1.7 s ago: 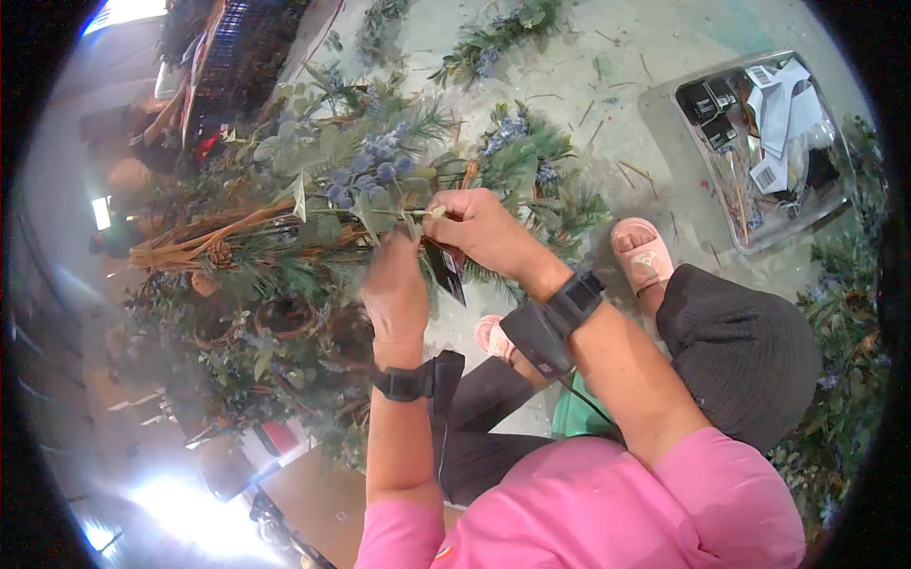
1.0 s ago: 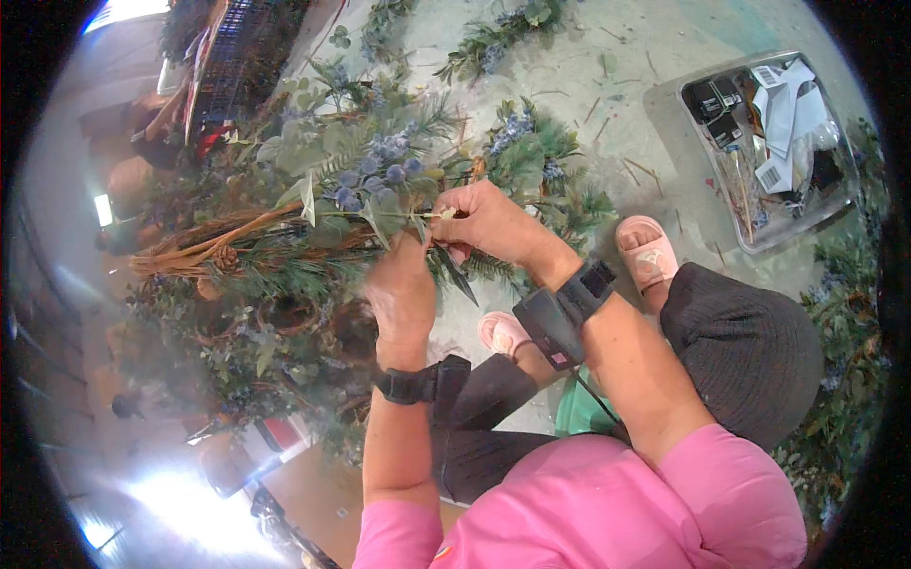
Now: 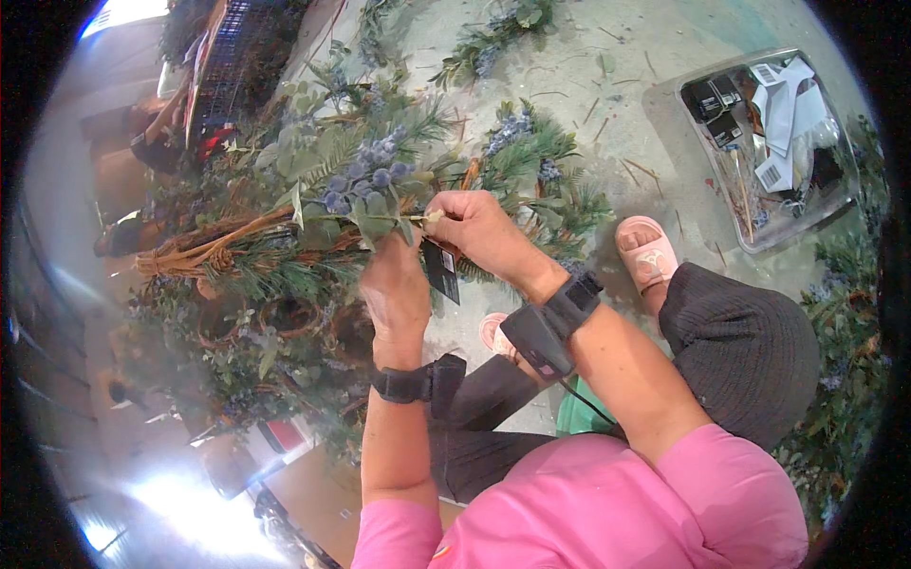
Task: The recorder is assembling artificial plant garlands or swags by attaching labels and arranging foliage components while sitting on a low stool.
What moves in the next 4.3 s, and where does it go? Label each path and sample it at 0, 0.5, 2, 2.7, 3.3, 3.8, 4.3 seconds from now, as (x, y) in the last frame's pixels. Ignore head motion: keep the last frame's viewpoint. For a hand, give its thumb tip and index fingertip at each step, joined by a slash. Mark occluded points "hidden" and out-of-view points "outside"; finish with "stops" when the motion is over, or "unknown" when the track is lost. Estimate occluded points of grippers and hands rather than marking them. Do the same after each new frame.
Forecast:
twig cone with artificial greenery and blue berries: (367, 213) (362, 218) (363, 225) (358, 225) (357, 225) (365, 213) (387, 262)
black Christmas hang tag: (440, 270) (431, 272) (431, 287) (428, 291) (425, 294) (467, 254) (517, 299)
left hand: (414, 239)/(406, 236) (399, 242)/(398, 241) (404, 243)/(397, 247) (430, 253)/(401, 239) (401, 296)/(383, 271) (150, 315)/(133, 307) (135, 272)/(178, 250)
right hand: (424, 224)/(433, 234) (421, 230)/(424, 238) (416, 237)/(422, 245) (409, 244)/(421, 252) (425, 224)/(429, 247) (482, 235)/(481, 230) (540, 222)/(539, 219)

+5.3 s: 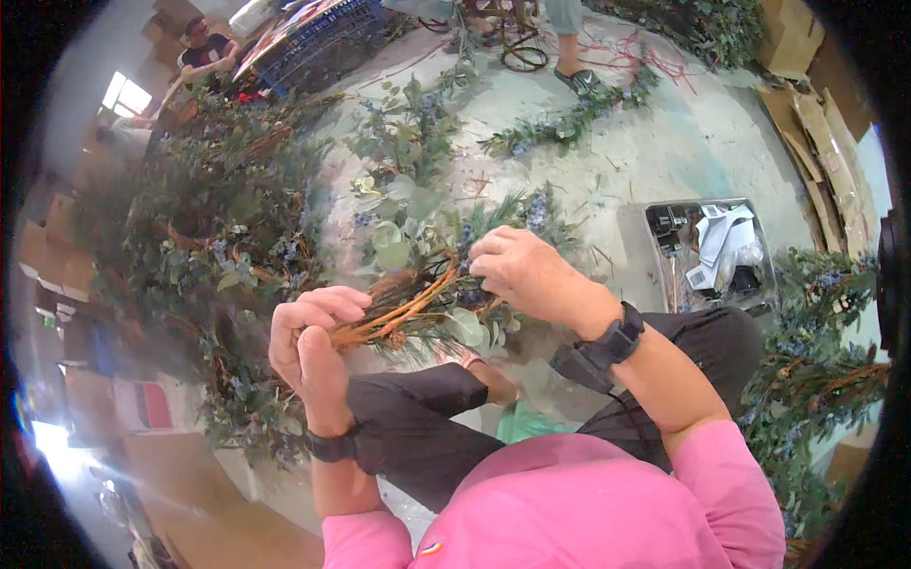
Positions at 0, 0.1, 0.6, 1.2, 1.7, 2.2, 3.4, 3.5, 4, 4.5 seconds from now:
twig cone with artificial greenery and blue berries: (434, 277) (427, 282) (428, 290) (466, 268) (470, 254) (441, 223) (450, 217) (448, 216) (448, 219) (418, 219)
black Christmas hang tag: hidden hidden hidden hidden (502, 301) (478, 274) (467, 283) (465, 286) (456, 292) (436, 283)
left hand: (314, 325)/(328, 320) (307, 324)/(320, 322) (305, 317)/(318, 313) (293, 277)/(308, 278) (296, 233)/(319, 234) (270, 163)/(295, 166) (275, 171)/(295, 172) (267, 182)/(286, 182) (257, 178)/(278, 179) (248, 183)/(263, 189)
right hand: (487, 280)/(483, 274) (491, 283)/(485, 276) (460, 237)/(470, 257) (442, 237)/(471, 258) (490, 217)/(472, 225) (512, 284)/(514, 269) (475, 262)/(467, 264) (465, 255)/(457, 258) (450, 256)/(454, 265) (498, 244)/(500, 241)

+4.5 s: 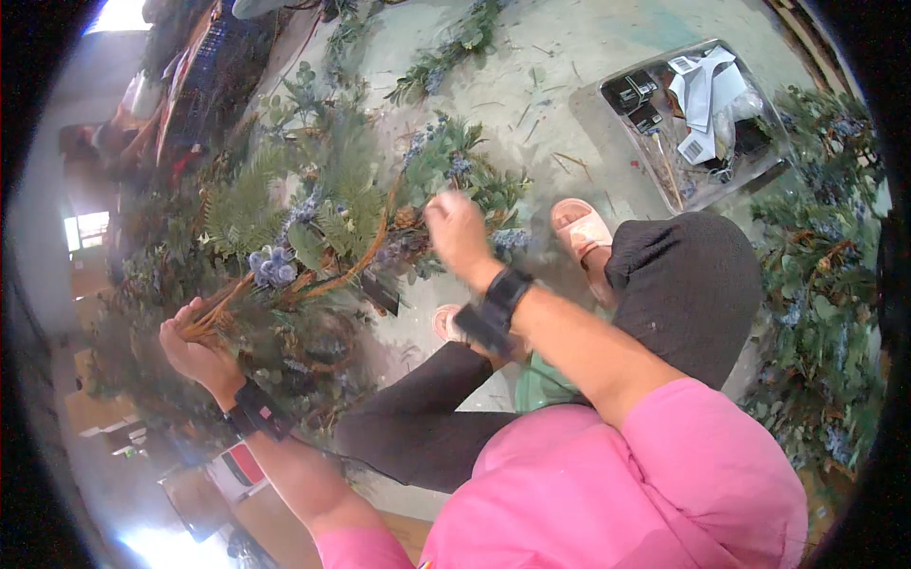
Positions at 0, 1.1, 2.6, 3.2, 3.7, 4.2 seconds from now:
twig cone with artificial greenery and blue berries: (330, 239) (345, 230) (348, 225) (343, 227) stops
left hand: (168, 317)/(182, 312) (162, 302)/(176, 294) stops
right hand: (430, 216)/(431, 211) (482, 194)/(478, 198) (478, 204)/(476, 196) (468, 205)/(475, 207) (466, 197)/(468, 192) (466, 199)/(477, 199)

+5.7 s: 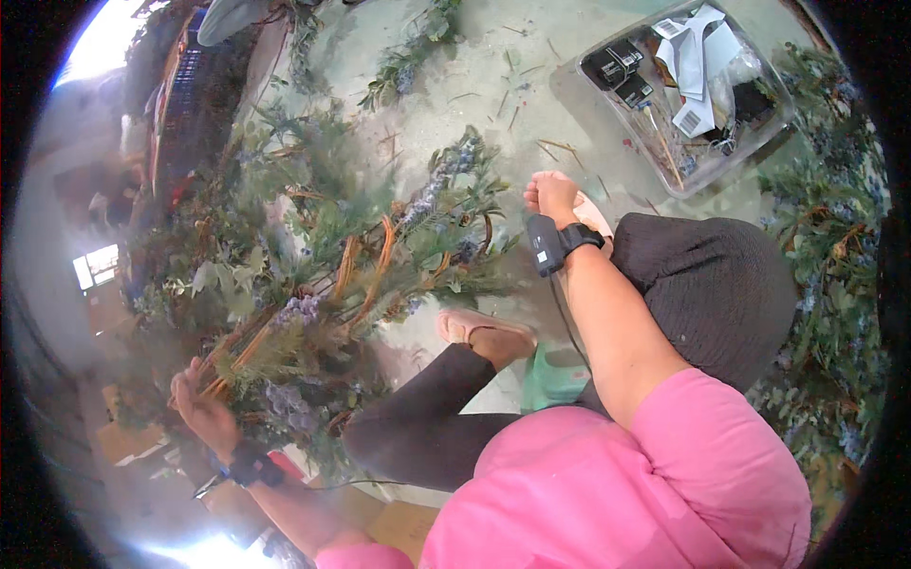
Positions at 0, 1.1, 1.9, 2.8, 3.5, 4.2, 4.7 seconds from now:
twig cone with artificial greenery and blue berries: (335, 284) (326, 306) (310, 310) (329, 309) (341, 330) (342, 377) (333, 376)
left hand: (192, 387)/(179, 373) (205, 409)/(208, 401) (205, 397)/(210, 386) (215, 412)/(222, 406) (228, 429)/(226, 413) (247, 437)/(228, 422) (244, 442)/(227, 426)
right hand: (538, 173)/(534, 177) (423, 245)/(414, 243) (403, 217)/(395, 216) (414, 249)/(422, 255) (463, 233)/(467, 236) (428, 257)/(414, 238) (388, 321)/(388, 316)

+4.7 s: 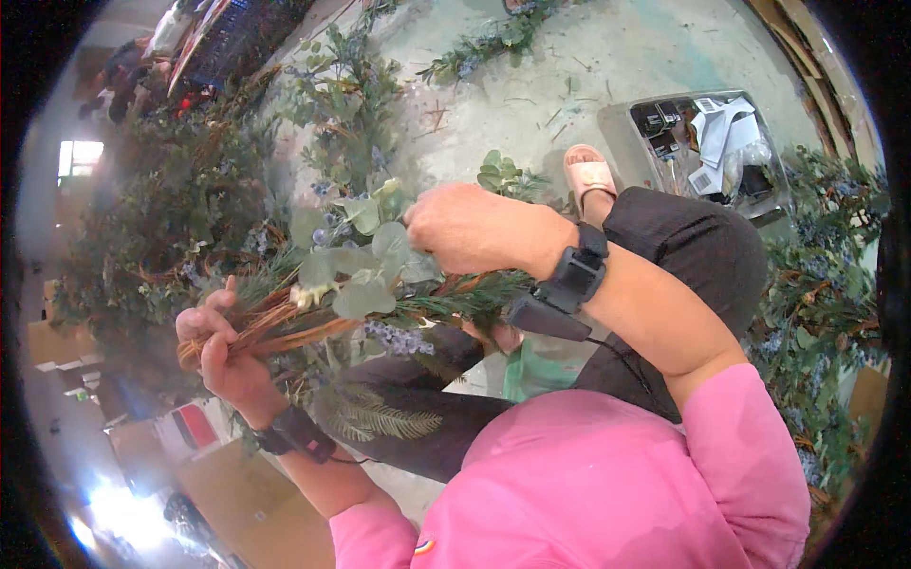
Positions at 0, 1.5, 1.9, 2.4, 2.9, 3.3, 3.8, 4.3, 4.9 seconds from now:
twig cone with artificial greenery and blue berries: (370, 282) (358, 287) (394, 260) (386, 266) (388, 269) (393, 271) (390, 277) (395, 273) (397, 278)
left hand: (218, 340)/(202, 312) (217, 328)/(203, 303) (197, 317)/(193, 302) (191, 344)/(193, 333) (195, 346)/(186, 332) (204, 348)/(197, 339) (206, 355)/(203, 356) (217, 347)/(200, 349) (214, 347)/(200, 344)
right hand: (444, 245)/(442, 241) (428, 220)/(444, 237) (422, 313)/(421, 306) (474, 180)/(463, 182) (513, 216)/(508, 203) (515, 197)/(507, 190) (512, 217)/(506, 216) (504, 216)/(505, 220) (493, 219)/(501, 230)

